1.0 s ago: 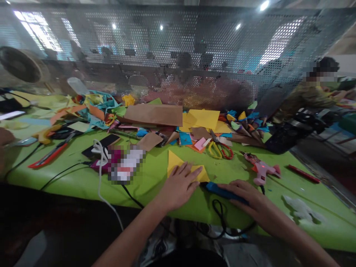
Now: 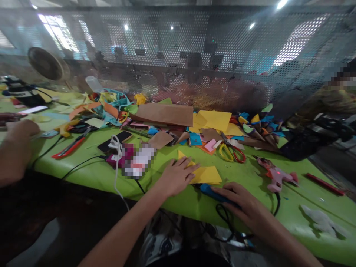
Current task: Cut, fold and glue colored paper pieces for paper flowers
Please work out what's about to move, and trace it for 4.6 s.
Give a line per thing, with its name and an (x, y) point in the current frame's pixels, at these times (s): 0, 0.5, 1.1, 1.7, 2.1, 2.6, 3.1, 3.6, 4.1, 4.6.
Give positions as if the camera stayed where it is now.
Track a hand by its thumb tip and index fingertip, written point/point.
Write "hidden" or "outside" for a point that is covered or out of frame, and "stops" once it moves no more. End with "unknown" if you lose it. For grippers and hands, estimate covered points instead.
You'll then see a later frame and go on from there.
yellow paper square: (186, 162) (186, 162) (189, 163) (203, 153) (199, 140) (204, 144) (209, 142) (203, 138) (195, 161) (199, 176)
blue utility knife: (215, 194) (205, 194) (218, 152) hidden hidden hidden hidden hidden (206, 146) (206, 146)
yellow paper strip: (206, 175) (206, 175) (201, 177) (195, 168) (212, 164) hidden hidden hidden (186, 228) (186, 228)
left hand: (193, 174)/(199, 165) (189, 172)/(197, 167) (192, 178)/(195, 160) (195, 158)/(188, 158) (199, 138)/(193, 142) (203, 138)/(202, 142) (205, 159)/(203, 133) (197, 139)/(198, 140) (191, 163)/(191, 158) (189, 194)/(200, 188)
right hand: (223, 200)/(211, 189) (215, 199)/(202, 188) (219, 157)/(214, 148) (213, 143)/(209, 143) (223, 150)/(218, 158) (216, 142)/(214, 148) (217, 143)/(225, 151) (221, 147)/(218, 133) (218, 171)/(202, 167) (218, 189)/(208, 189)

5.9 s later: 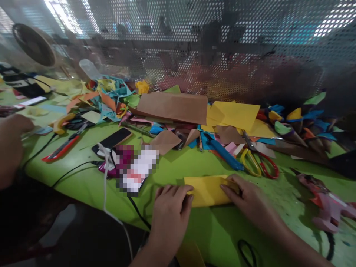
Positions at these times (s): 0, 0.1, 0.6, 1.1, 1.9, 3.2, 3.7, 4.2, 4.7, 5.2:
yellow paper square: (209, 191) (209, 190) (208, 189) (208, 188) (211, 189) (211, 190) (209, 191) (209, 189) (213, 204) (214, 196)
left hand: (188, 196)/(194, 191) (188, 195)/(193, 192) (186, 191)/(193, 188) (189, 190)/(192, 186) (187, 193)/(203, 185) (203, 220)/(212, 199) (184, 223)/(194, 204) (183, 215)/(185, 187) (192, 207)/(194, 176) (185, 202)/(191, 171)
right hand: (222, 185)/(228, 190) (222, 185)/(229, 191) (222, 184)/(226, 189) (222, 184)/(226, 188) (232, 183)/(228, 172) (236, 236)/(226, 203) (246, 220)/(236, 201) (208, 200)/(201, 172) (217, 188)/(214, 192) (238, 189)/(212, 178)

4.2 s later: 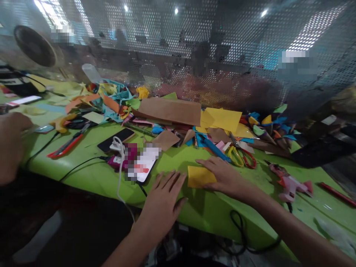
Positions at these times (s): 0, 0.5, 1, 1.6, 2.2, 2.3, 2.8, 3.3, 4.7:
yellow paper square: (205, 177) (209, 183) (210, 176) (217, 188) (221, 194) (221, 193) (217, 179) (214, 178) (213, 179)
left hand: (185, 196)/(186, 174) (192, 188)/(193, 164) (187, 185)/(192, 159) (202, 212)/(213, 180) (198, 203)/(211, 192) (196, 199)/(210, 193) (197, 178)/(197, 178) (196, 179)/(198, 168) (214, 203)/(217, 185)
right hand: (204, 186)/(197, 164) (211, 172)/(209, 176) (226, 170)/(208, 163) (235, 184)/(218, 176) (240, 194)/(229, 188) (238, 196)/(228, 191) (231, 181)/(231, 180) (232, 182)/(223, 178) (232, 183)/(224, 176)

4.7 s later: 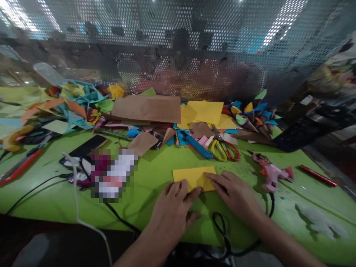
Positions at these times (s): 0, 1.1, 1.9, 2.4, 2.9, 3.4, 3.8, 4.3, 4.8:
yellow paper square: (195, 179) (196, 181) (179, 153) (173, 170) stops
left hand: (197, 207)/(199, 186) (184, 203)/(189, 188) (166, 164)/(168, 160) (162, 177)/(163, 163) stops
right hand: (214, 181)/(207, 174) (235, 196)/(228, 182) (212, 243)/(197, 223) (205, 179)/(204, 184) (204, 179)/(206, 183) (205, 180)/(204, 183) (207, 180)/(204, 182) (212, 186)/(204, 185) (210, 187)/(207, 190)

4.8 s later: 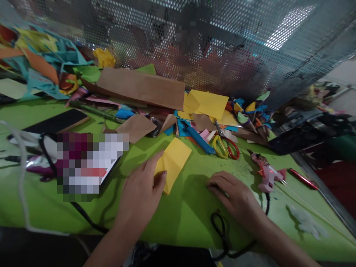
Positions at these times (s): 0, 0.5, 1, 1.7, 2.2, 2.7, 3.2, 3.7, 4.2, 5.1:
right hand: (213, 185)/(209, 188) (203, 163)/(201, 167) (205, 162)/(204, 166) (200, 163)/(199, 167) (201, 163)/(201, 167) (206, 164)/(206, 167) (205, 164)/(205, 167) (212, 173)/(211, 178) (219, 183)/(213, 188) (215, 166)/(214, 171)

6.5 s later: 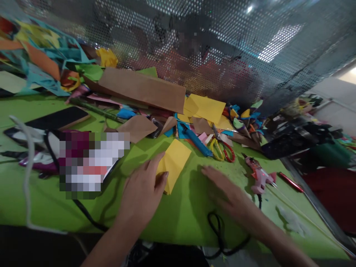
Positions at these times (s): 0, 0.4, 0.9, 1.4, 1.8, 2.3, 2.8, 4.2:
yellow paper square: (174, 164) (174, 165) (183, 165) (211, 156) (213, 155) (205, 151) (200, 145) (203, 149)
left hand: (162, 172)/(163, 155) (163, 173)/(163, 155) (167, 169)/(166, 151) (207, 182)/(193, 141) (197, 148)/(199, 143) (190, 143)/(185, 144) (187, 144)/(183, 142) (204, 160)/(195, 149)
right hand: (210, 202)/(202, 180) (210, 229)/(196, 186) (219, 166)/(223, 167) (224, 143)/(219, 138) (238, 141)/(224, 140) (224, 143)/(216, 138) (231, 152)/(220, 138) (224, 147)/(224, 134)

